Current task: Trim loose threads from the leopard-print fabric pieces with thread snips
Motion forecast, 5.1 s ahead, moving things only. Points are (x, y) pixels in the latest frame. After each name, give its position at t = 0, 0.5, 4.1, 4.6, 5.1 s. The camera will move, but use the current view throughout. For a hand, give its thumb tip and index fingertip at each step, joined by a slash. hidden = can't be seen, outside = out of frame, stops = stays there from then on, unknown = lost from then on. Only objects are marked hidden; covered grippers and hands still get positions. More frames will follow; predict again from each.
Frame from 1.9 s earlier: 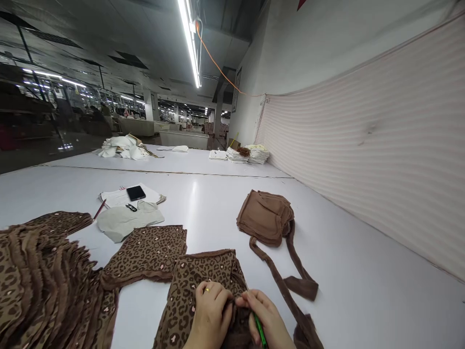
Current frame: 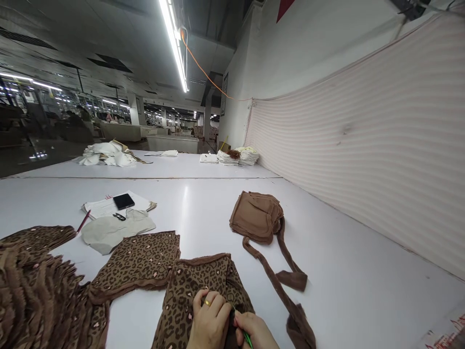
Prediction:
green thread snips: (246, 337) (246, 336) hidden (250, 317) (248, 305)
leopard-print fabric piece: (201, 296) (201, 295) outside stops
left hand: (227, 308)/(230, 313) (228, 311)/(233, 312) (190, 321)/(195, 315) (221, 322)/(225, 312) (225, 306)/(231, 307)

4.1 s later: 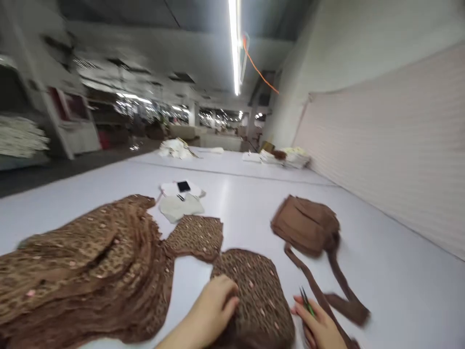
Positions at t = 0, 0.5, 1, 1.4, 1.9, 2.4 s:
green thread snips: hidden (292, 326) (291, 312) (291, 311) outside outside
leopard-print fabric piece: (248, 289) (246, 289) (244, 289) (240, 291) stops
left hand: (235, 300)/(239, 296) (261, 315)/(266, 308) (266, 302)/(272, 306) (267, 300)/(272, 306) (267, 305)/(273, 311) (276, 314)/(275, 323)

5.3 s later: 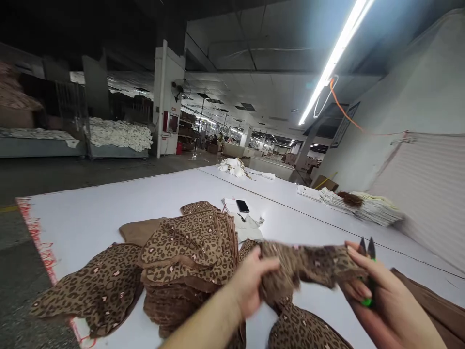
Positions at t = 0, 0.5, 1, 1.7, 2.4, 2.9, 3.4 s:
green thread snips: (368, 273) (230, 257) outside outside outside outside outside
leopard-print fabric piece: (305, 265) (188, 247) (189, 233) (189, 233) (189, 233) (189, 233) hidden
leopard-print fabric piece: (305, 332) (305, 332) outside outside outside outside outside
right hand: (347, 248)/(346, 244) (221, 258)/(221, 253) outside outside outside outside outside

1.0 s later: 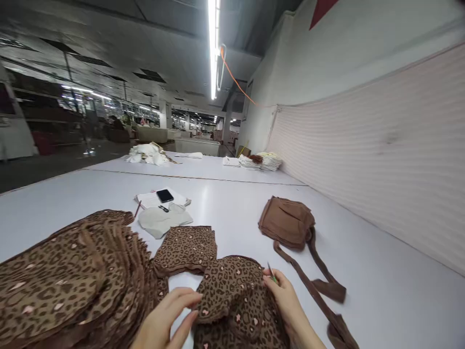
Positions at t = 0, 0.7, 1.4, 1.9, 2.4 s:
green thread snips: (272, 275) (289, 314) (276, 319) (281, 316) outside
leopard-print fabric piece: (236, 296) (249, 293) (240, 293) (241, 293) (243, 296)
left hand: (193, 314)/(201, 300) (240, 315)/(241, 304) (254, 314)/(263, 309) (257, 305)/(262, 310) (259, 312)/(265, 316)
right hand: (264, 274)/(263, 274) (285, 316)/(282, 312) (273, 317)/(269, 318) (274, 313)/(271, 307) (274, 326)/(261, 345)

